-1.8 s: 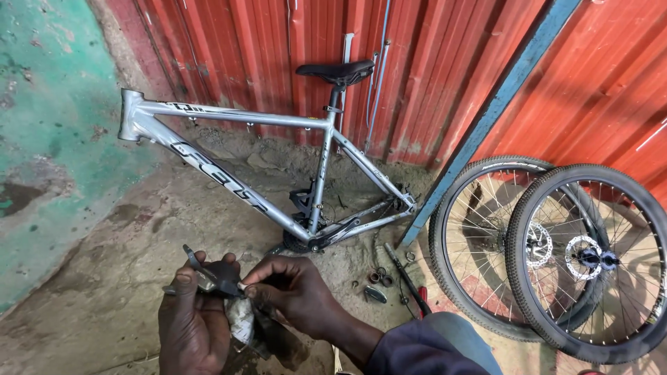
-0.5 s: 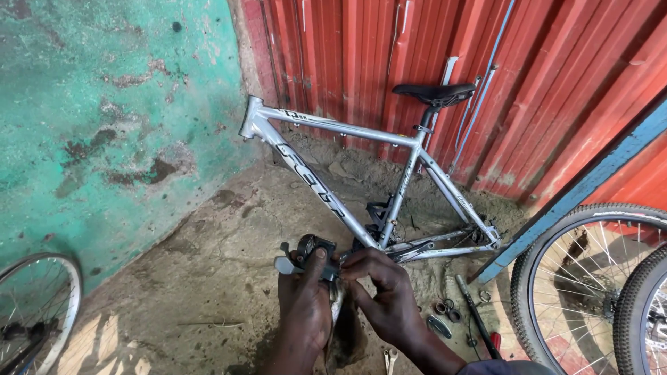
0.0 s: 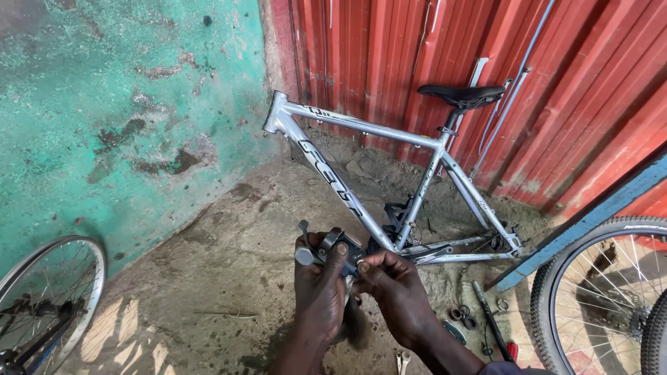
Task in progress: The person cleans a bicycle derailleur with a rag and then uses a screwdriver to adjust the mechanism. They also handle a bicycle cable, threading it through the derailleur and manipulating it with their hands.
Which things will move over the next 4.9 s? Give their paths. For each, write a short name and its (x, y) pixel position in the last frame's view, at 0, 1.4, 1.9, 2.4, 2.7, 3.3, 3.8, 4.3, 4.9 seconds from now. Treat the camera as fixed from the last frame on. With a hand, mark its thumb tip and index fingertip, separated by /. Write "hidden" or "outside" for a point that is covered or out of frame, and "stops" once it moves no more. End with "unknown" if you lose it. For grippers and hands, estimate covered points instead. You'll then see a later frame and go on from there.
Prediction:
black gear shifter with grey levers: (338, 252) (355, 262) (354, 268) (348, 269) (344, 258) (346, 250) (344, 255) (334, 241) (346, 243)
dirty white rag: (354, 316) (390, 320) (389, 319) (393, 288) (387, 297) (408, 303) (383, 279) (383, 328) (376, 278)
left hand: (341, 252)/(331, 244) (358, 259)/(356, 276) (359, 263)/(361, 252) (351, 261)/(352, 246) (348, 253)/(346, 243) (334, 248)/(337, 236) (354, 252)/(351, 241) (345, 237)/(339, 239) (364, 250)/(357, 232)
right hand: (363, 270)/(363, 276) (362, 285)/(369, 267) (363, 290)/(373, 277) (396, 252)/(398, 252) (391, 270)/(393, 261) (424, 243)/(405, 239) (386, 268)/(358, 254) (369, 280)/(357, 259) (368, 278)/(359, 255)

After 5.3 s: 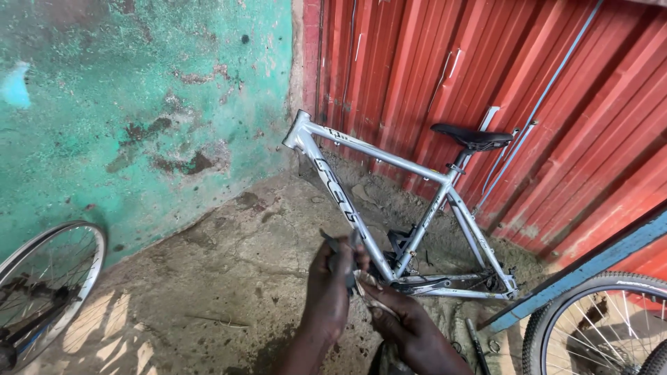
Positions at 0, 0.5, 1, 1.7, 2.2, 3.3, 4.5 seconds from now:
black gear shifter with grey levers: (348, 262) (355, 269) (340, 274) (336, 283) (339, 274) (358, 288) (385, 287)
dirty white rag: (386, 339) (373, 293) (356, 296) (363, 291) (360, 304) (392, 333) (390, 343)
left hand: (350, 246)/(360, 246) (339, 258)/(359, 255) (334, 248)/(345, 252) (311, 253)/(332, 252) (333, 253)/(334, 257) (364, 263)/(363, 267) (355, 277)/(383, 255)
right hand: (373, 309)/(356, 279) (365, 313)/(364, 267) (384, 336)/(344, 289) (364, 318)/(357, 271) (365, 337)/(355, 285) (361, 328)/(393, 261) (370, 305)/(379, 271)

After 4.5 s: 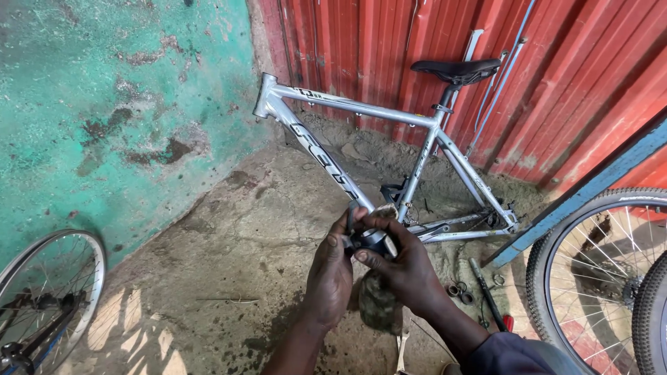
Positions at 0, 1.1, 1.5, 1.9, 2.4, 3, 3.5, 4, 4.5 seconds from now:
black gear shifter with grey levers: (369, 242) (362, 258) (371, 247) (370, 251) (369, 252) (359, 268) (358, 266) (361, 260) (356, 260)
dirty white rag: (381, 294) (388, 309) (391, 304) (397, 300) (397, 304) (383, 325) (374, 327) (381, 320) (385, 319)
left hand: (332, 237)/(362, 209) (327, 229)/(364, 234) (352, 239)/(370, 223) (381, 260)/(362, 230) (378, 262)/(360, 225) (328, 236)/(367, 240) (327, 235)/(363, 235) (369, 267)/(356, 228) (373, 270)/(358, 244)
right hand: (358, 262)/(363, 226) (349, 278)/(356, 254) (362, 264)/(366, 240) (366, 267)/(368, 243) (365, 268)/(367, 242) (347, 286)/(353, 259) (346, 279)/(352, 256) (354, 277)/(356, 250) (354, 275)/(356, 257)

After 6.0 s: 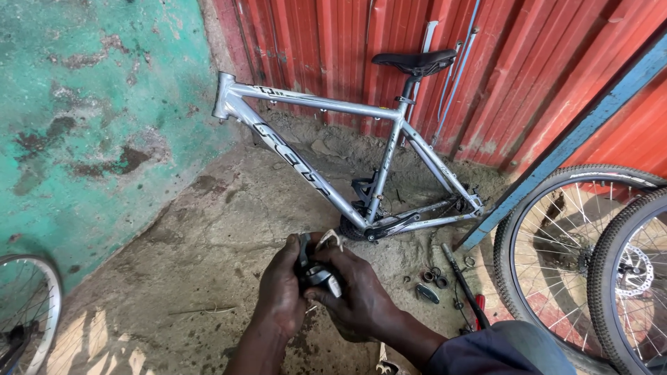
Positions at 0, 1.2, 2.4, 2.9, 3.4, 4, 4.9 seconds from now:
black gear shifter with grey levers: (316, 275) (324, 254) (504, 317) (418, 242) (285, 268) (299, 237) (333, 229)
dirty white rag: (344, 312) (359, 310) outside outside outside outside hidden
left hand: (292, 237)/(321, 239) (328, 262)/(315, 223) (516, 297)/(517, 303) (419, 205)/(429, 220) (272, 242)/(288, 236) (284, 223)/(292, 211) (329, 227)/(335, 202)
right hand: (307, 297)/(312, 269) (320, 277)/(324, 242) outside (509, 329)/(507, 334) (293, 252)/(294, 238) (311, 228)/(294, 228) (337, 231)/(325, 224)

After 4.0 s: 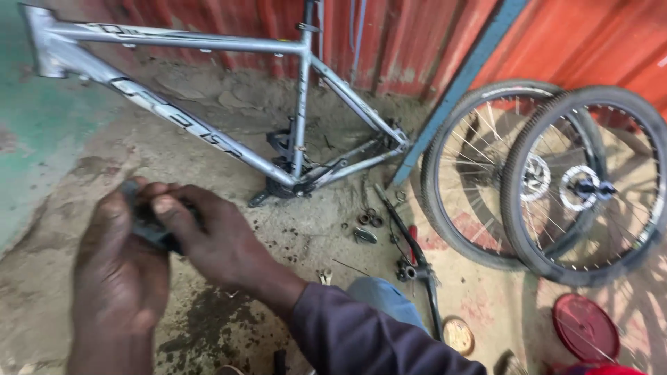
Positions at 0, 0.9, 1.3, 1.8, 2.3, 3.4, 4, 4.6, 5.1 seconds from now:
black gear shifter with grey levers: (156, 221) (201, 200) (197, 220) (190, 225) (188, 202) (188, 225) (176, 229) (182, 217) (185, 222)
left hand: (119, 209)/(139, 187) (181, 202)/(202, 163) (134, 198)/(196, 170) (130, 201)/(190, 178) (201, 217)/(177, 176) (203, 240)/(180, 209) (189, 233)/(173, 204) (166, 198)/(179, 191) (147, 200)/(192, 195)
right hand: (159, 207)/(158, 208) (210, 201)/(193, 195) (208, 235)/(201, 230) (201, 236)/(196, 233) (208, 211)/(204, 165) (208, 257)/(205, 201) (185, 249)/(194, 205) (209, 234)/(206, 209) (219, 225)/(205, 212)

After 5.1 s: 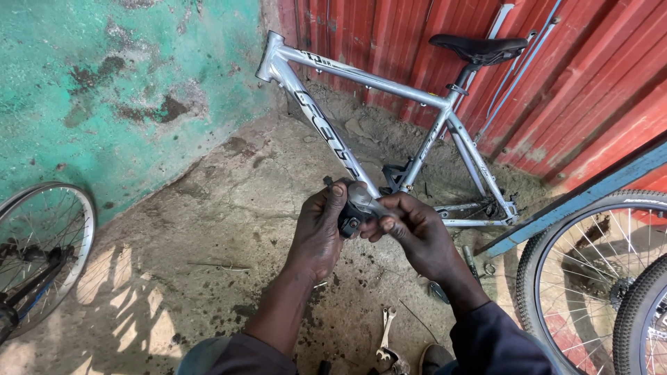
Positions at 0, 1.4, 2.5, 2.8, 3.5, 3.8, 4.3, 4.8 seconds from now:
black gear shifter with grey levers: (355, 209) (360, 207) (363, 232) (366, 233) (396, 234) (386, 238) (388, 246) (369, 257)
left hand: (342, 184)/(365, 192) (371, 206)/(365, 189) (372, 217)/(363, 223) (386, 257)/(363, 213) (378, 249)/(359, 210) (376, 236)/(361, 201) (378, 239)/(358, 211) (357, 231)/(361, 241)
right hand: (381, 221)/(368, 208) (358, 232)/(382, 203) (379, 247)/(375, 238) (381, 244)/(372, 243) (374, 254)/(379, 229) (381, 235)/(374, 226) (373, 239)/(375, 234) (360, 265)/(363, 247)

